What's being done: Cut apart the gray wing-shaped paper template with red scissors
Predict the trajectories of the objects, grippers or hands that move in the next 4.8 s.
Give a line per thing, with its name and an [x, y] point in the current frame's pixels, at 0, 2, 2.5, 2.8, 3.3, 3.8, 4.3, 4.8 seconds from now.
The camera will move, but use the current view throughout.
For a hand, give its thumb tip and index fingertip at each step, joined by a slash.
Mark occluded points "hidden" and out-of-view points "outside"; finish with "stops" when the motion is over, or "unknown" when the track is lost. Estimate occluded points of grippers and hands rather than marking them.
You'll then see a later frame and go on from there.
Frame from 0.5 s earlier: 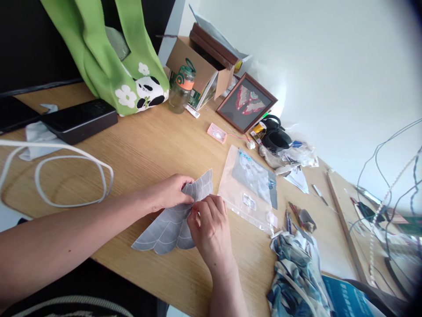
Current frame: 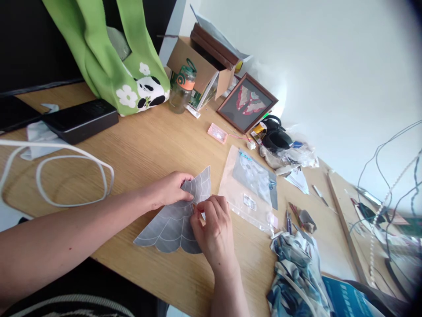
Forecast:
gray wing-shaped paper template: [178, 218] [185, 198] [186, 182] [185, 182] [184, 182] [181, 181] [176, 177] [176, 177]
small petal-shaped paper piece: hidden [212, 250] [212, 250] [212, 250] [212, 250] [212, 250] [212, 250] [207, 259]
right hand: [200, 210]/[197, 217] [208, 206]/[205, 211] [203, 209]/[198, 211] [203, 209]/[198, 210] [204, 207]/[202, 208] [255, 215]/[252, 217] outside/[222, 308] [211, 275]/[208, 260]

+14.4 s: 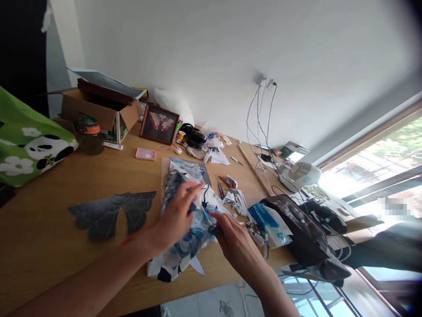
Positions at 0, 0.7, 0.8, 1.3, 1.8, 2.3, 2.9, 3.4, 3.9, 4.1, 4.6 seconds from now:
blue and white floral fabric: [187, 225] [190, 218] [194, 217] [264, 145] [283, 176] [245, 168] [184, 237] [186, 212] [188, 206] [202, 183] [201, 174]
small petal-shaped paper piece: [196, 265] [196, 265] [196, 265] [196, 265] [196, 265] [196, 265] [196, 265] [196, 265] [196, 265] [196, 265] [217, 243]
left hand: [184, 211]/[202, 182] [192, 213]/[201, 176] [190, 214]/[204, 179] [225, 117]/[228, 115] [249, 66]/[251, 71] [205, 124]/[209, 124] [160, 216]/[158, 225] [172, 248]/[186, 223] [184, 215]/[182, 220] [202, 175]/[198, 180] [203, 150]/[208, 150]
right hand: [220, 230]/[207, 220] [205, 204]/[194, 202] [213, 197]/[206, 198] [326, 122]/[322, 114] unknown

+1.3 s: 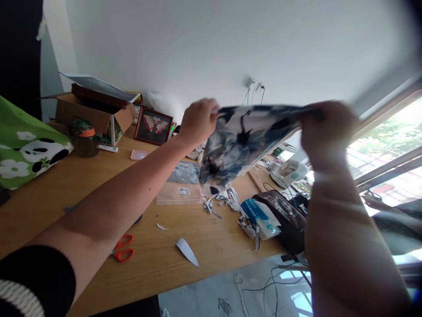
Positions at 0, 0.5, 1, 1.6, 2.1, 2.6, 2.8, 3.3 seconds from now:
blue and white floral fabric: [247, 141] [260, 165] [228, 160] [179, 228] [181, 207] [183, 202] [195, 179] [194, 170]
small petal-shaped paper piece: [187, 252] [187, 252] [187, 252] [187, 252] [187, 252] [187, 252] [187, 252] [211, 234]
left hand: [212, 117]/[215, 115] [226, 74]/[229, 78] [191, 122]/[195, 122] [156, 208]/[155, 217] [168, 241]/[181, 217] [179, 210]/[178, 215] [195, 171]/[191, 177] [194, 147]/[199, 148]

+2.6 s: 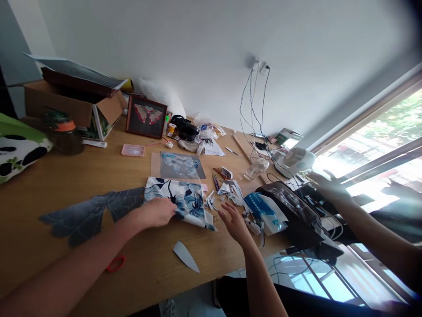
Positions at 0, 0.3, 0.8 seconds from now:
blue and white floral fabric: [179, 202] [192, 176] [189, 167]
small petal-shaped paper piece: [186, 256] [186, 256] [211, 237]
left hand: [175, 212]/[174, 217] [192, 168]/[188, 174] [189, 140]/[195, 141]
right hand: [219, 211]/[220, 208] [226, 212]/[225, 208] [207, 239]/[205, 232]

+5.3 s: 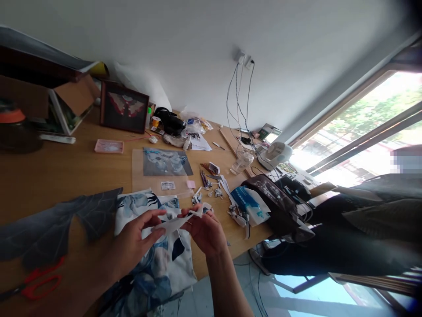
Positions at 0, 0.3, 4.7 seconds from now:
small floral fabric cutout: [177, 222] [167, 225] [137, 226]
left hand: [164, 226]/[165, 214] [151, 227]/[157, 223] [117, 264]/[127, 264]
right hand: [203, 214]/[196, 210] [194, 221]/[194, 219] [120, 150]/[125, 150]

